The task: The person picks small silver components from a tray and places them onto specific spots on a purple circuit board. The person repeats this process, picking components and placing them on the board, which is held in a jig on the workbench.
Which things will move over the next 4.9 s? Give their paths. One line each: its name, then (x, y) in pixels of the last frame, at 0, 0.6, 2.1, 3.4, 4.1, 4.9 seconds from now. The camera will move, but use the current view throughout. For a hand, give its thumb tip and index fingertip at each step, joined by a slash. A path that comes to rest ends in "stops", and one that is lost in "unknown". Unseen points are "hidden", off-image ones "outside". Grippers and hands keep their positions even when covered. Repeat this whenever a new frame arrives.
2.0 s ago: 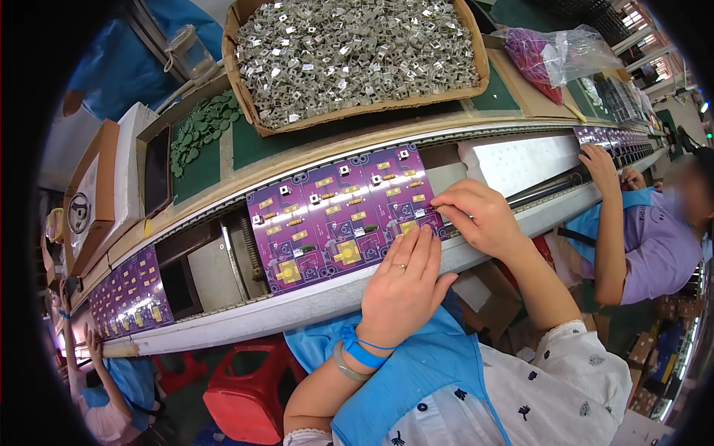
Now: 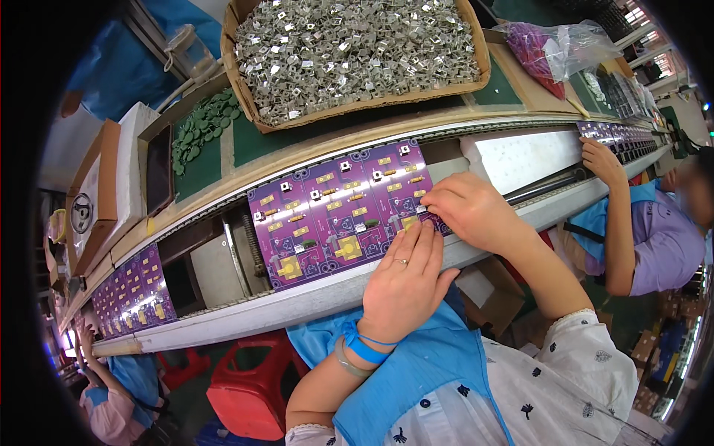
purple circuit board: (344, 214) (344, 214) (569, 156) (559, 149) stops
purple circuit board: (142, 290) (142, 290) (142, 290) (187, 265) (330, 213) (330, 216)
left hand: (451, 270)/(440, 235) (435, 298)/(431, 271) (333, 314)/(332, 298) (181, 302)/(166, 298) (282, 245)/(267, 233) (287, 82)/(287, 65)
right hand: (436, 211)/(430, 202) (441, 210)/(441, 188) (454, 184)/(467, 173) (438, 209)/(438, 200) (297, 190)/(290, 181) (329, 68)/(327, 58)

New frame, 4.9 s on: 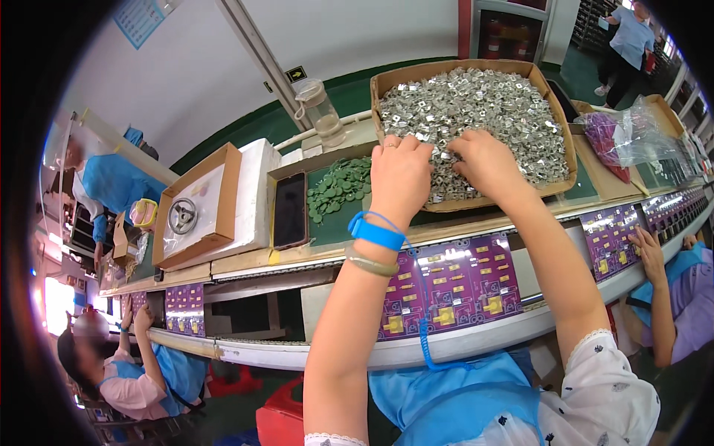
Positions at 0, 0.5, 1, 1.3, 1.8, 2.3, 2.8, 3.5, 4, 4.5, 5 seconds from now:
small silver component: hidden (447, 155) (418, 245) (394, 255) (398, 258) (399, 259) (401, 258) hidden hidden hidden hidden
small silver component: hidden hidden (396, 170) (365, 230) (363, 261) (378, 272) (379, 275) hidden hidden hidden hidden
left hand: (426, 167)/(427, 152) (435, 160)/(433, 154) (390, 171)/(392, 160) (357, 235)/(360, 218) (356, 270)/(363, 251) (373, 279)/(375, 262) (375, 277)/(380, 259) (450, 180)/(449, 168) (455, 188)/(452, 182) (450, 198)/(446, 192) (448, 195)/(450, 183)
right hand: (458, 160)/(457, 150) (457, 159)/(454, 146) (422, 251)/(416, 241) (405, 259)/(401, 253) (404, 262)/(403, 258) (405, 265)/(403, 259) (416, 232)/(416, 224) (484, 175)/(485, 166) (480, 188)/(475, 182) (472, 196)/(469, 188) (470, 179)/(462, 167)

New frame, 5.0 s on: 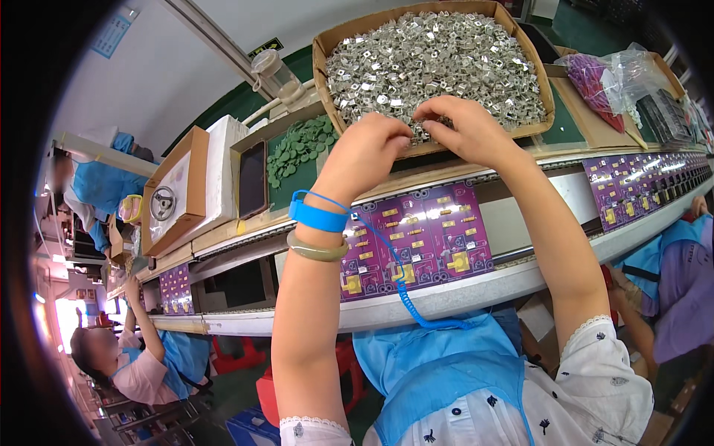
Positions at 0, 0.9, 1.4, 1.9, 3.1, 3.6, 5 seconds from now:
small silver component: hidden (367, 211) (375, 225) (383, 225) stops
small silver component: hidden hidden hidden (410, 116) (405, 201) stops
left hand: (403, 143)/(405, 130) (367, 220)/(369, 206) (372, 229)/(371, 217) (381, 230)/(382, 219) (382, 230)/(383, 221) (379, 199)/(377, 189) (386, 125)/(387, 113)
right hand: (426, 124)/(418, 113) (421, 129)/(413, 119) (409, 119)/(410, 108) (415, 119)/(407, 108) (415, 204)/(394, 195) (416, 156)/(413, 149) (462, 195)/(457, 187)

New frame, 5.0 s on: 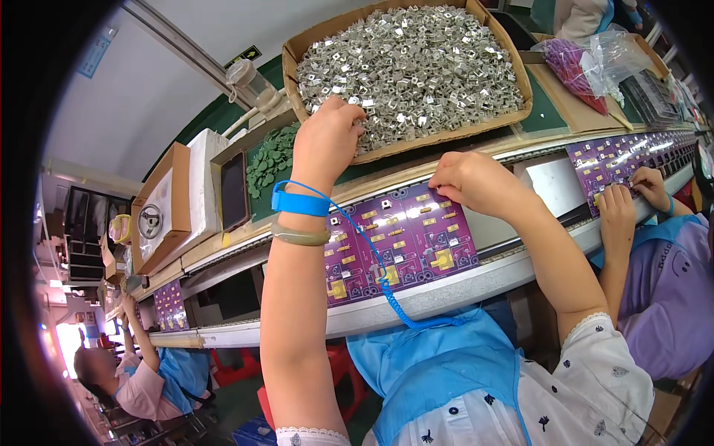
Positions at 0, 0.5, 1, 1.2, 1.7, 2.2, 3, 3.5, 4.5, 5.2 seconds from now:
small silver component: hidden (393, 140) (419, 206) (420, 213) (413, 214) (413, 211) hidden hidden (414, 211) (414, 211)
left hand: (359, 127)/(359, 115) (389, 151)/(388, 137) (413, 216)/(414, 201) (414, 223)/(414, 209) (406, 224)/(404, 211) (411, 221)/(409, 208) (277, 176)/(272, 173) (275, 181)/(272, 178) (397, 304)/(402, 296) (400, 301)/(402, 296)
right hand: (441, 191)/(436, 184) (444, 192)/(436, 176) (442, 186)/(438, 173) (444, 186)/(438, 174) (444, 185)/(438, 175) (445, 184)/(439, 173) (298, 170)/(294, 166) (295, 188)/(291, 184) (417, 251)/(414, 247) (413, 253)/(410, 247)

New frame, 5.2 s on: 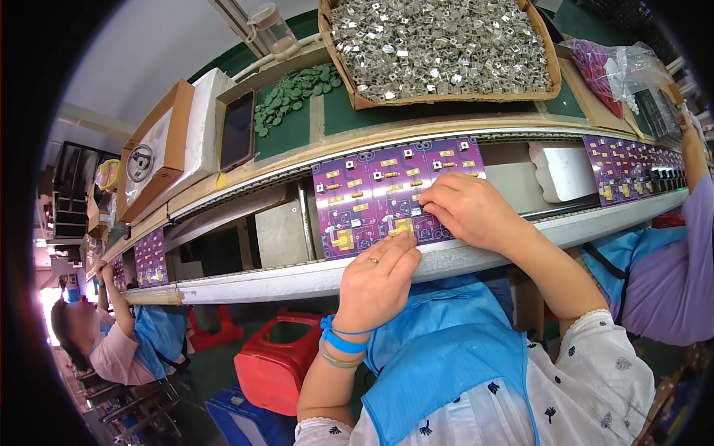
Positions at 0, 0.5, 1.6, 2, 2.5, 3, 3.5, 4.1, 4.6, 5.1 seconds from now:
green disc component: hidden hidden hidden hidden hidden hidden hidden (329, 133) (490, 190) (482, 197)
left hand: (410, 260)/(414, 253) (410, 260)/(414, 253) (395, 261)/(391, 247) (402, 261)/(390, 248) (402, 259)/(392, 247) (401, 258)/(393, 246) (402, 257)/(396, 248) (397, 260)/(392, 249) (481, 273)/(479, 243) (492, 271)/(487, 232)
right hand: (430, 210)/(427, 203) (429, 211)/(425, 203) (376, 215)/(372, 205) (378, 218)/(375, 210) (375, 217)/(375, 209) (372, 221)/(376, 213) (287, 116)/(293, 100) (338, 137)/(334, 124) (495, 195)/(491, 183) (491, 201)/(485, 191)

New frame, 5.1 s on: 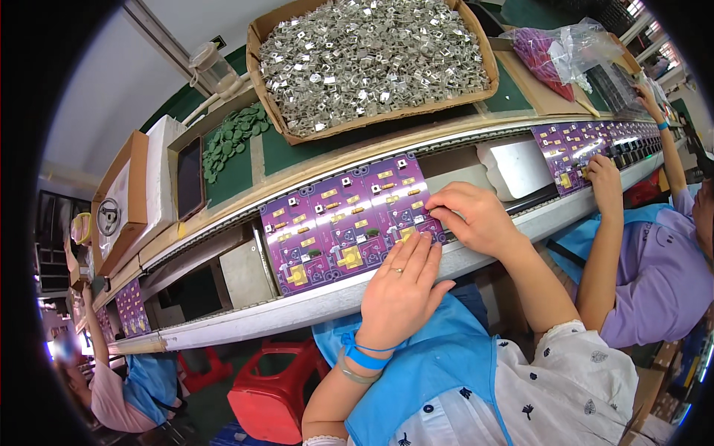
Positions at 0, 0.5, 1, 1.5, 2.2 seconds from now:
purple circuit board: (351, 221) (351, 221) (351, 221) (381, 199) (447, 167)
left hand: (450, 283)/(437, 245) (451, 283)/(438, 245) (444, 295)/(436, 264) (285, 263)/(266, 247) (379, 207)/(372, 184)
right hand: (438, 213)/(431, 205) (433, 214)/(429, 206) (430, 223)/(424, 208) (439, 230)/(442, 203) (439, 303)/(442, 286)

